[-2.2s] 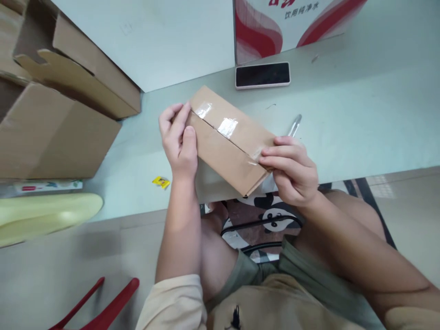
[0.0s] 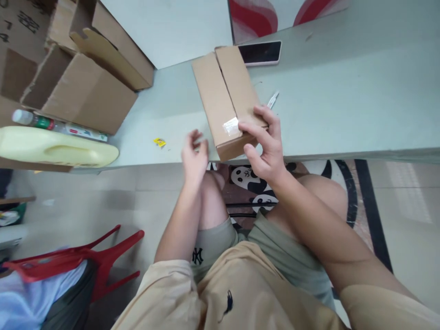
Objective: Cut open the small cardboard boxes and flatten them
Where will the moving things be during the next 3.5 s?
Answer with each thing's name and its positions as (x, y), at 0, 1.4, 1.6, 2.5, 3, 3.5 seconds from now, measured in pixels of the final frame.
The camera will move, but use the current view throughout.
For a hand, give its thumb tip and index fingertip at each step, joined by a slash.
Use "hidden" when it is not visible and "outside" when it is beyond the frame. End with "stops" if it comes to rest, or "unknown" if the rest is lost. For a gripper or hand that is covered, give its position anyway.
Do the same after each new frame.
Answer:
small brown cardboard box: (228, 101) (224, 98) (224, 97) (227, 95) (225, 97) (196, 120)
white utility knife: (272, 102) (289, 104) (289, 141) (259, 151) (318, 138) (275, 132)
left hand: (208, 135)/(203, 132) (239, 135)/(236, 128) (243, 138)/(233, 133) (244, 144)/(232, 135) (240, 146)/(228, 138) (188, 166)/(173, 166)
right hand: (243, 147)/(235, 127) (292, 118)/(280, 102) (289, 157)/(279, 154) (255, 178)/(251, 181) (285, 177)/(270, 172) (252, 144)/(254, 132)

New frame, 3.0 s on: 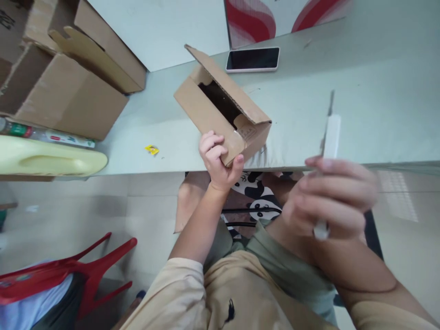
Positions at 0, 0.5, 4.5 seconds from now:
small brown cardboard box: (223, 108) (190, 129) (221, 121)
white utility knife: (329, 160) (275, 141) hidden
left hand: (240, 161)/(226, 152) (183, 177)/(167, 178) (165, 114)/(171, 112)
right hand: (292, 206)/(273, 192) (251, 154)/(253, 140) (270, 121)/(261, 130)

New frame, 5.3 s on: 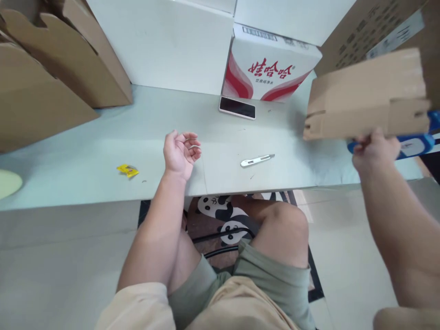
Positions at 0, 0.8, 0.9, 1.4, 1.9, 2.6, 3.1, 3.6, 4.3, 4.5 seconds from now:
small brown cardboard box: (89, 55) (89, 55) (89, 55) (99, 66) (213, 134) (222, 144) (196, 122) (203, 143) (185, 129) (182, 126)
white utility knife: (257, 160) (257, 160) (257, 160) (257, 160) (257, 160) (257, 160) (257, 160) (257, 160) (260, 143) (256, 149)
left hand: (173, 124)/(193, 136) (125, 130)/(146, 140) (118, 133)/(135, 140) (110, 135)/(121, 140) (102, 133)/(125, 121) (183, 123)/(184, 117) (163, 132)/(175, 139) unknown

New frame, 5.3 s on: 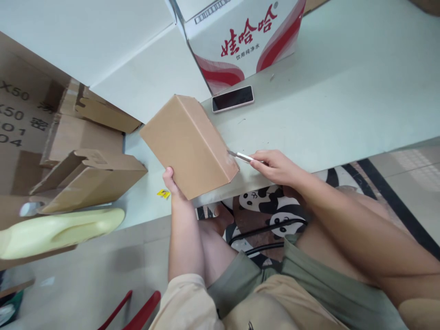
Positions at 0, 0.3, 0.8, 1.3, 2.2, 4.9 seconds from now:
small brown cardboard box: (188, 147) (179, 145) (190, 144) (193, 148) (231, 142) outside
white utility knife: (247, 159) (249, 166) (247, 156) (251, 162) hidden (266, 140)
left hand: (167, 166)/(176, 153) (161, 163)/(169, 151) (168, 161)/(177, 152) (172, 161)/(180, 150) (175, 159)/(185, 149) (151, 161)/(166, 155)
right hand: (250, 162)/(250, 170) (253, 169)/(253, 176) (254, 163)/(240, 153) (255, 166)/(239, 159) (246, 179)/(242, 159) outside

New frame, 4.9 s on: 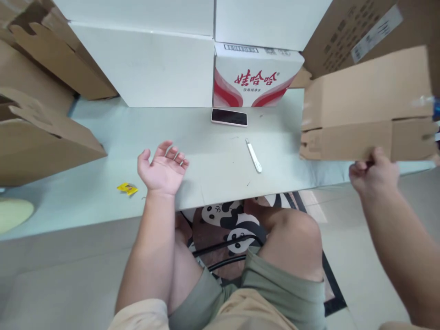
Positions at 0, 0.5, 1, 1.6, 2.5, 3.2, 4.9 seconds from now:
small brown cardboard box: (368, 108) (300, 84) stops
small brown cardboard box: (41, 139) (41, 139) outside (87, 159) (226, 156) (224, 164) (224, 156)
left hand: (142, 144)/(166, 143) (133, 147)/(153, 147) (84, 164)/(99, 164) (83, 160)/(106, 146) (169, 168)/(185, 137) (189, 165)/(172, 133) (198, 161)/(200, 143)
right hand: (370, 136)/(379, 150) (247, 140)/(249, 137) (27, 142)/(21, 132) unknown

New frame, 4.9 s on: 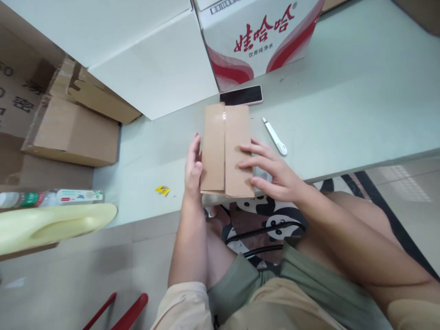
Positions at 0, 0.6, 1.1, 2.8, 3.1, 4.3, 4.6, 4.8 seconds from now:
small brown cardboard box: (227, 149) (237, 154) (255, 157) (230, 150) (237, 141) (232, 172) (252, 201) (248, 187)
white utility knife: (275, 137) (277, 136) (303, 135) (299, 122) stops
left hand: (199, 162)/(202, 140) (226, 177)/(231, 150) (247, 184)/(251, 155) (188, 176)/(200, 158) (176, 167)/(192, 160) unknown
right hand: (248, 184)/(236, 171) (278, 145)/(272, 132) (296, 134)/(303, 133) (272, 161)/(261, 152) (263, 174)/(262, 147) (286, 140)/(279, 143) (267, 166)/(269, 161) (274, 155)/(275, 151)

